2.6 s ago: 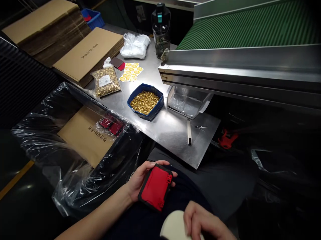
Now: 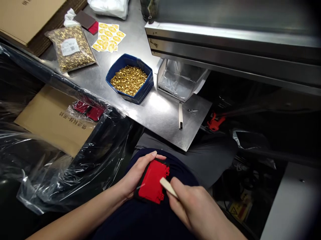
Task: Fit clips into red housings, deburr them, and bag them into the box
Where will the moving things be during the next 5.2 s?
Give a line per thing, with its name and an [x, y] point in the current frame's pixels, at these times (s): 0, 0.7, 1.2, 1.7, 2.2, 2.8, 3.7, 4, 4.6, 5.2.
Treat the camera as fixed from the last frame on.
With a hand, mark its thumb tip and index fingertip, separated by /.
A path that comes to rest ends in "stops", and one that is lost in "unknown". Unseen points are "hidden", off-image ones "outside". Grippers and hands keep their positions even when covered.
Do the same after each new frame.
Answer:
red and black plastic housing: [152, 181] [152, 181] [154, 178] [153, 178] [156, 177] [132, 178] [134, 164] [133, 172] [145, 169] [152, 145]
cream half-disc deburring tool: [169, 187] [155, 188] [154, 191] [156, 183] [168, 185] [163, 110] stops
orange air blow gun: [216, 122] [216, 122] [216, 122] [216, 122] [216, 122] [216, 122] [176, 178] [192, 175] [184, 193] [213, 122]
left hand: [156, 150]/[165, 157] [160, 152]/[168, 163] [163, 151]/[170, 162] [159, 149]/[166, 159] [162, 149]/[169, 157] [130, 161]/[152, 151] [132, 155]/[135, 140] [141, 183]/[142, 153] [139, 156]/[143, 147] [146, 135]/[153, 129]
right hand: [168, 188]/[170, 194] [165, 200]/[168, 203] [166, 199]/[168, 203] [164, 189]/[165, 192] [167, 191]/[169, 195] [175, 108]/[178, 104] [195, 177]/[189, 177] [201, 174]/[204, 176] [212, 202]/[203, 198] [218, 122]/[217, 119]

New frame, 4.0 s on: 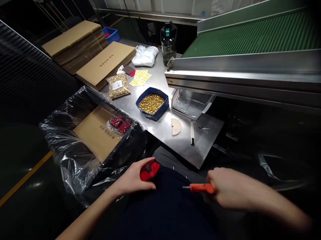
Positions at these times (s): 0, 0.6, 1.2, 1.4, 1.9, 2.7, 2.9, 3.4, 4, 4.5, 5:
red and black plastic housing: [149, 171] [158, 174] [166, 151] [165, 149] [164, 129] [157, 118] [155, 124] [155, 124] [155, 124] [155, 124] [151, 126]
orange air blow gun: [203, 189] [194, 207] [228, 141] [227, 141] [231, 142] stops
small clear plastic bag: hidden hidden hidden hidden hidden [179, 101] [177, 101] [179, 108] [181, 128] [166, 148] [155, 155]
left hand: [155, 185]/[157, 161] [154, 162]/[157, 157] [162, 144]/[167, 141] [159, 141]/[165, 140] [163, 124]/[163, 125] [160, 127]/[163, 123] [173, 110]/[175, 108] [177, 113]/[175, 111] [173, 121]/[172, 121] [155, 143]/[158, 144] [151, 154]/[147, 158]
right hand: [213, 190]/[216, 192] [227, 224]/[218, 220] [234, 142]/[233, 138] [234, 141]/[238, 139] unknown

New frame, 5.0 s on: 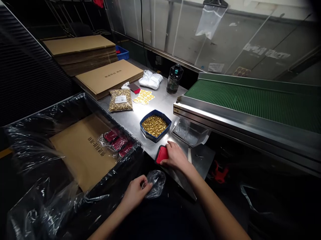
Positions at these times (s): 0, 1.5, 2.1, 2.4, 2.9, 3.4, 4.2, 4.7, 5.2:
red and black plastic housing: [162, 155] [176, 193] [163, 188] [163, 191] [160, 203] [161, 204] [175, 212] [99, 143] [103, 128]
small clear plastic bag: [155, 183] [170, 184] [159, 192] [161, 197] [159, 204] [161, 199] [173, 201] [101, 142] [101, 129]
left hand: [151, 183]/[146, 187] [173, 189]/[171, 194] [158, 171]/[161, 170] [159, 173]/[161, 174] [164, 182]/[166, 185] [164, 179]/[166, 191] [183, 219]/[185, 190] [94, 145]/[97, 139] [103, 125]/[102, 125]
right hand: [163, 162]/[166, 147] [172, 197]/[170, 187] [168, 200]/[166, 193] [171, 192]/[172, 194] [177, 187]/[177, 190] [173, 185]/[173, 191] [169, 181]/[163, 185] [163, 156]/[160, 144] [160, 130]/[159, 132]

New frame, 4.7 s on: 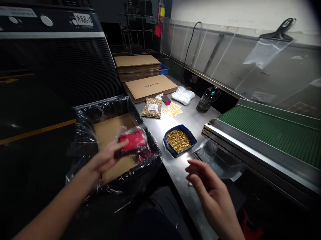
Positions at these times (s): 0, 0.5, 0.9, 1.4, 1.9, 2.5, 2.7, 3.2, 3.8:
red and black plastic housing: [132, 141] [133, 128] stops
small clear plastic bag: [133, 141] [131, 128] stops
few small brass clips: hidden hidden hidden [179, 139] [196, 155] [239, 194] [248, 208] [268, 222] outside
left hand: [130, 141]/[131, 137] [135, 125]/[133, 125] [134, 128]/[131, 129] [157, 140]/[158, 138] [195, 157]/[201, 152] [238, 196]/[243, 196] [245, 209]/[254, 210] [273, 223]/[266, 221] outside
right hand: [191, 176]/[189, 162] [185, 146]/[184, 148] [174, 142]/[176, 140] [174, 139]/[175, 138] [198, 155]/[192, 158] [238, 193]/[226, 194] [248, 205]/[235, 204] outside/[261, 225] outside/[272, 237]

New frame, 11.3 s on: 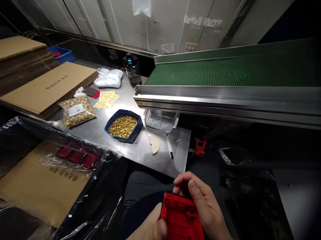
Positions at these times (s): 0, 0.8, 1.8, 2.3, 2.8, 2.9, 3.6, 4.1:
red and black plastic housing: [181, 217] [184, 199] [187, 204] [187, 205] [188, 203] [188, 203] [181, 198] [149, 165]
left hand: [167, 219]/[192, 202] [169, 200]/[186, 188] [172, 201]/[188, 192] [174, 204]/[189, 193] [170, 197]/[187, 191] [170, 196]/[187, 190] [168, 179]/[182, 182] [140, 168]/[153, 158]
right hand: [190, 178]/[175, 185] [194, 168]/[182, 177] [200, 171]/[190, 182] [202, 172]/[192, 184] [211, 170]/[202, 177] [208, 169]/[198, 174] [184, 181]/[180, 184] [174, 160]/[167, 171]

